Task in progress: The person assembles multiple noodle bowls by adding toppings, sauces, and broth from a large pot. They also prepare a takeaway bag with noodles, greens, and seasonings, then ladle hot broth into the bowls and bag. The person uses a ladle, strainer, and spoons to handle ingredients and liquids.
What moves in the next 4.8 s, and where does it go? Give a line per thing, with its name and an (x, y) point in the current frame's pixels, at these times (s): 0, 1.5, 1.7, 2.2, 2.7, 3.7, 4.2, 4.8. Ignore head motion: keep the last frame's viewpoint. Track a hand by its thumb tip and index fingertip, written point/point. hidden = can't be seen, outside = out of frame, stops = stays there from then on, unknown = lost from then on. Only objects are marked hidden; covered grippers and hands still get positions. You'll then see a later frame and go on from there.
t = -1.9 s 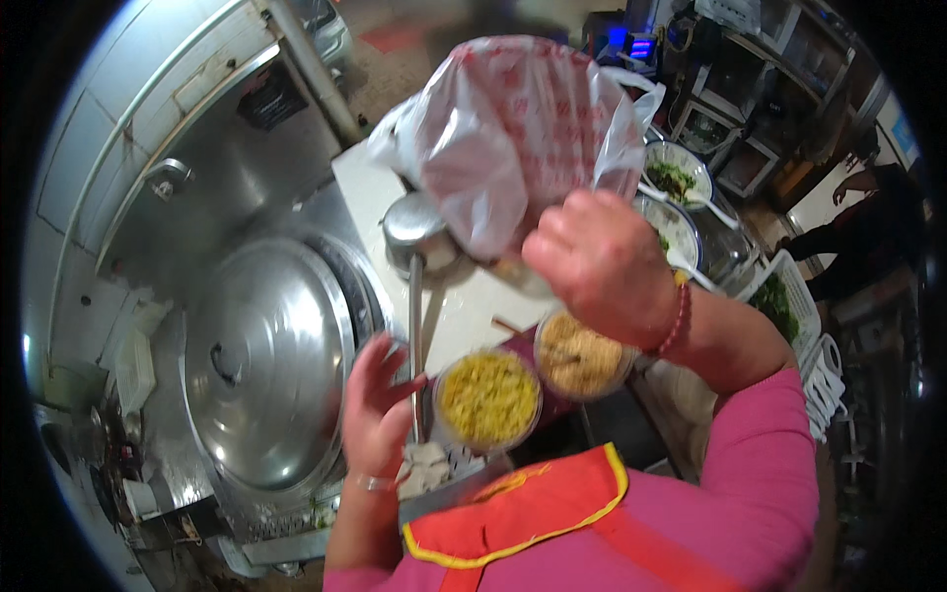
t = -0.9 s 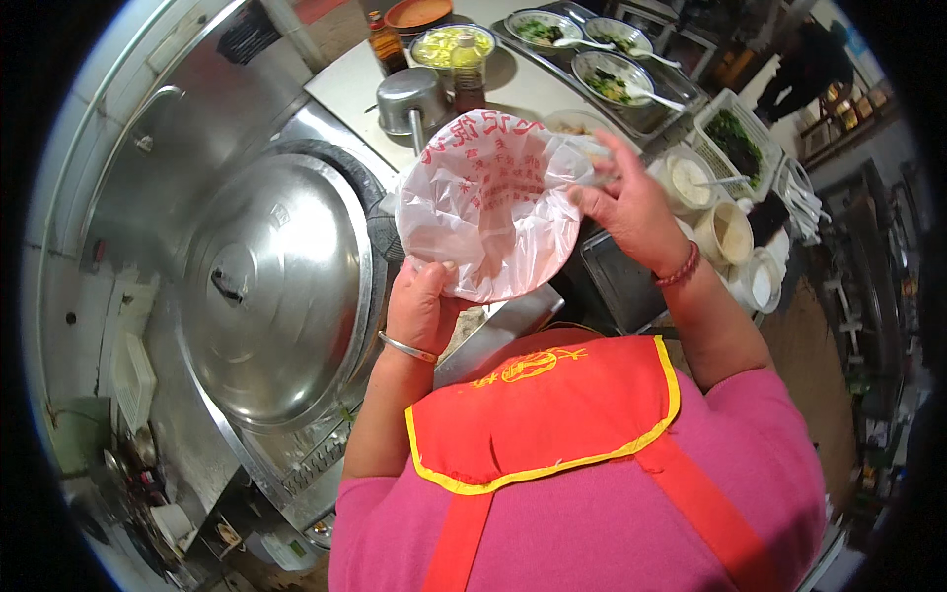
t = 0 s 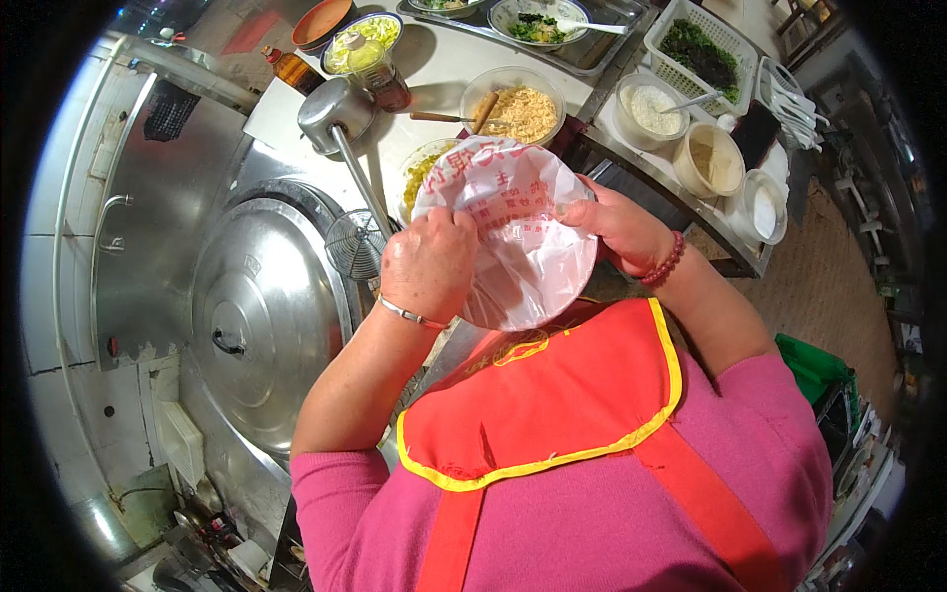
bowl lined with a printed plastic bag: (506, 232) (501, 209) (516, 195) (616, 102) (487, 92) (538, 74) (583, 68) (645, 71)
handful of chopped green herbs: hidden hidden hidden hidden hidden hidden (704, 39) (655, 68)
left hand: (458, 242)/(452, 237) (505, 246)/(491, 219) (534, 231)/(521, 198) (537, 142)/(512, 113) (415, 130)/(438, 117) (479, 90)/(497, 89) (532, 78)/(545, 77) (625, 82)/(629, 82)
right hand: (561, 205)/(535, 188) (556, 206)/(540, 176) (565, 203)/(553, 161) (683, 127)/(658, 94) (689, 52)/(688, 51) (679, 50)/(684, 35) (694, 26)/(703, 27) (671, 71)/(659, 43)

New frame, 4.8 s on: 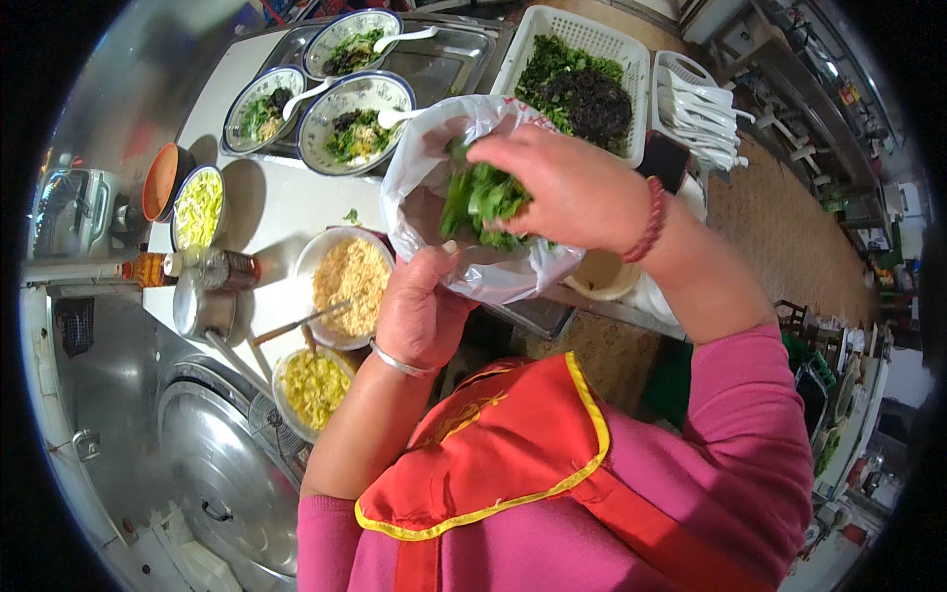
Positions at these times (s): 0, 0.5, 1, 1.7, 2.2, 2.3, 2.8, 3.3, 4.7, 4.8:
bowl lined with a printed plastic bag: (476, 200) (472, 338) (471, 336) (479, 324) (480, 324) (480, 324) (498, 330) (507, 336) (321, 468) (321, 464)
handful of chopped green herbs: (485, 201) (472, 348) (471, 340) (479, 327) (481, 327) (481, 327) (499, 333) (509, 339) (324, 467) (323, 463)
metal seasoning spoon: (559, 189) (559, 189) (543, 205) (571, 228) (618, 258) (612, 258) (647, 275) (676, 289) hidden hidden
wooden-handled spoon: (309, 343) (309, 343) (309, 343) (309, 343) (309, 343) (309, 343) (309, 343) (309, 343) (343, 295) (343, 295)
left hand: (444, 249)/(461, 216) (437, 385)/(450, 340) (436, 379)/(450, 349) (444, 364)/(455, 330) (441, 362)/(453, 338) (441, 363)/(453, 341) (458, 368)/(470, 343) (463, 373)/(473, 351) (331, 525)/(331, 498) (329, 520)/(333, 495)
right hand: (510, 195)/(488, 153) (532, 332)/(510, 320) (567, 191)/(563, 183) (628, 230)/(612, 225) (649, 259)/(642, 251) (643, 258)/(635, 251) (678, 352)/(665, 336) (719, 313)/(712, 304) (365, 284)/(356, 277) (359, 276)/(353, 269)

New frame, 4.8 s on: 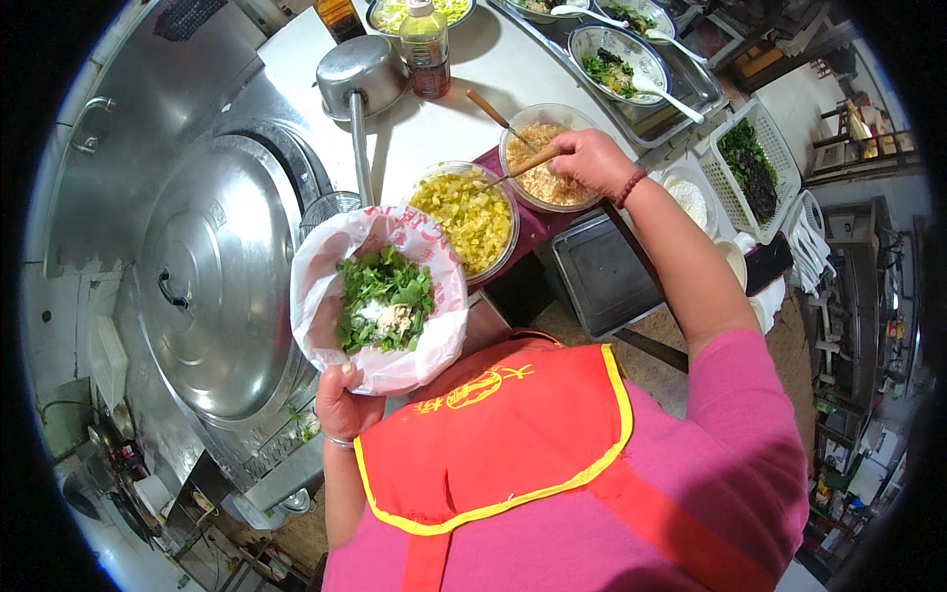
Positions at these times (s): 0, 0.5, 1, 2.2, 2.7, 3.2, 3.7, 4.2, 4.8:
bowl lined with a printed plastic bag: (379, 300) (387, 292) (327, 345) (270, 260) (225, 272) (208, 259) (222, 262) (200, 224) (230, 211)
handful of chopped green herbs: (383, 300) (386, 294) (332, 344) (275, 262) (232, 274) (211, 262) (224, 264) (205, 224) (236, 215)
wooden-handled spoon: (524, 166) (481, 227) stops
pinch of pale dried shrimp: hidden (402, 301) (340, 359) (286, 276) (241, 287) (225, 269) (239, 269) (218, 234) (243, 229)
amber sauce bottle with red cap: (337, 15) (337, 15) (337, 15) (337, 15) outside (180, 58) (235, 131) (226, 36) (228, 49)
left hand: (342, 368)/(363, 343) (366, 347)/(384, 319) (330, 389)/(337, 349) (300, 324)/(304, 292) (272, 341)/(265, 303) (254, 294)/(258, 264) (267, 288)/(274, 260) (249, 283)/(250, 250) (259, 296)/(267, 260)
right hand: (555, 162)/(549, 154) (453, 264)/(429, 256) (469, 239)/(458, 227) (317, 50)/(350, 1) outside (232, 44)/(208, 16) (289, 119)/(250, 129) (255, 44)/(265, 2) (282, 8)/(293, 1)

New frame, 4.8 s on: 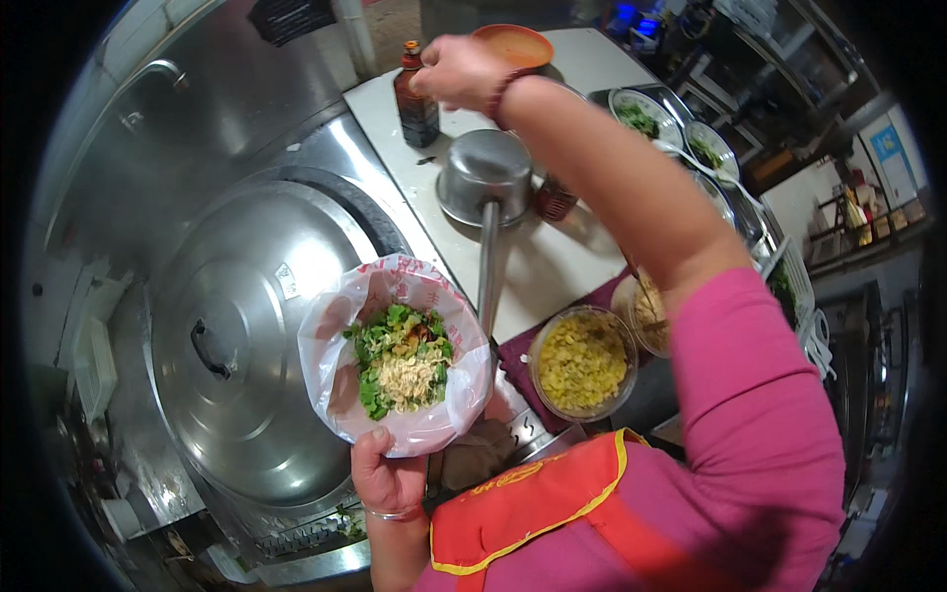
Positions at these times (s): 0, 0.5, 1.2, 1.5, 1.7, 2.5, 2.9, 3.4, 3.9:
bowl lined with a printed plastic bag: (397, 355) (421, 340) (561, 288) (574, 261) (571, 245) (579, 227) stops
handful of chopped green herbs: (400, 360) (425, 346) (560, 293) (575, 263) (570, 249) (581, 226) stops
pinch of pale dried shrimp: (405, 377) (425, 367) (557, 309) (570, 277) (566, 260) (573, 253) stops
clear oil bottle with white cap: (556, 195) (537, 185) (557, 164) (583, 154) (611, 148) stops
large round steel pot lid: (252, 340) (252, 340) (252, 340) (252, 340) (252, 340) (252, 340) (245, 419) (186, 477) (164, 575)
wire strainer with wooden handle: (405, 423) (405, 423) (405, 423) (405, 423) (405, 423) (405, 423) (438, 422) (454, 432) (281, 63)
left hand: (381, 435)/(373, 384) (376, 411)/(381, 364) (503, 338)/(500, 317) (532, 295)/(534, 291) (529, 271)/(527, 271) (200, 407)/(183, 393) (217, 366)/(209, 350) (165, 438)/(150, 428) (235, 537)/(220, 529)
right hand: (433, 81)/(437, 75) (534, 207)/(544, 150) (552, 180)/(562, 140) (580, 166)/(590, 134) (616, 195)/(609, 179) (603, 510)/(590, 493) (428, 490)/(457, 472) (468, 490)/(479, 470) (268, 200)/(281, 200)

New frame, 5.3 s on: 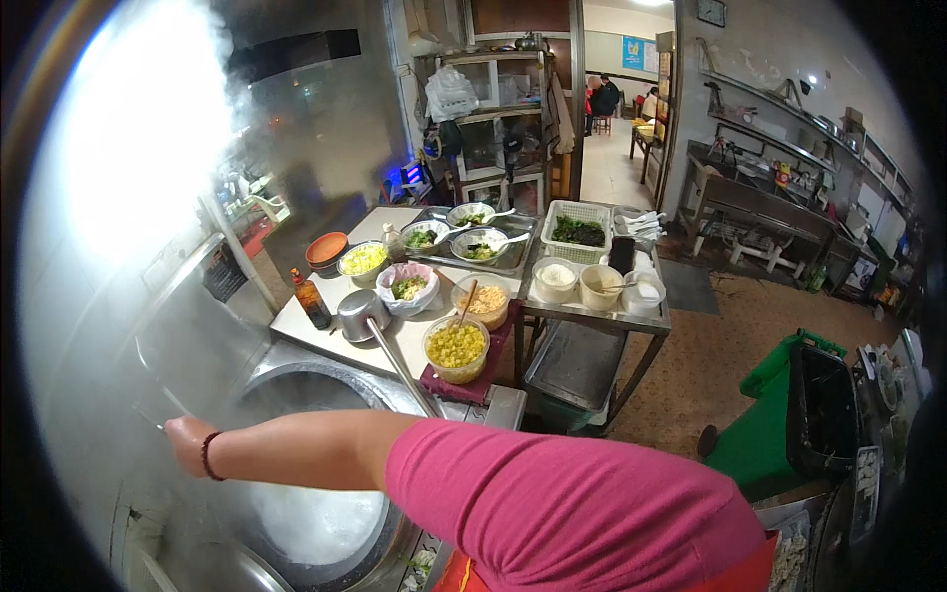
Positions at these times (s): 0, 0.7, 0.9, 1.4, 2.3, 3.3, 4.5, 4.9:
wire strainer with wooden handle: (145, 417) (234, 386) (264, 375) (213, 316) (260, 509) (326, 507) (322, 515) (365, 513)
long-handled steel ladle: (368, 324) (368, 324) (368, 324) (368, 324) (375, 321) (313, 459) (331, 361) (423, 227)
left hand: outside outside outside (394, 561)/(387, 555) (308, 541)/(315, 533) (348, 517)/(353, 515) (368, 543)/(373, 543) (417, 529)/(424, 533)
right hand: (173, 428)/(177, 444) (295, 318)/(297, 320) (324, 398)/(326, 398) (255, 346)/(258, 345) (420, 398)/(424, 381) (390, 467)/(395, 459) (425, 374)/(419, 386) (491, 242)/(485, 250)

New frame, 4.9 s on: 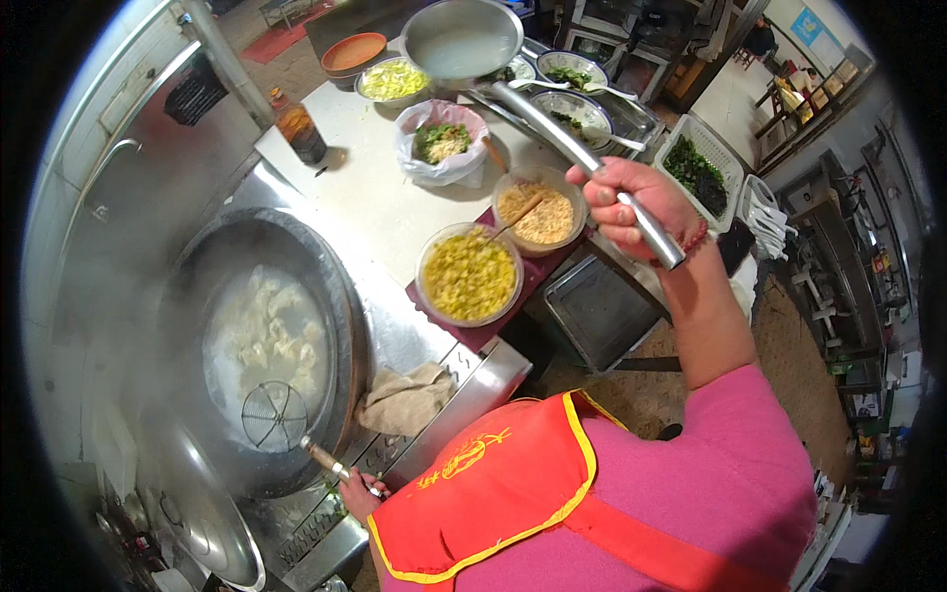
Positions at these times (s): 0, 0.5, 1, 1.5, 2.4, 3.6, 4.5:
wire strainer with wooden handle: (299, 437) (294, 442) (293, 443) (293, 443) (295, 441) (266, 372) (268, 385)
long-handled steel ladle: (487, 77) (617, 62) (632, 68) (635, 59) (560, 50) (275, 297) (281, 356)
left hand: (348, 469)/(355, 472) (348, 470)/(354, 475) (346, 472)/(352, 477) (346, 474)/(352, 479) (350, 473)/(356, 477) (290, 405)/(295, 409) (295, 408)/(300, 407)
right hand: (599, 171)/(581, 178) (651, 108)/(651, 114) (650, 108)/(656, 114) (650, 103)/(652, 108) (602, 105)/(606, 110) (355, 376)/(360, 370) (330, 392)/(336, 396)

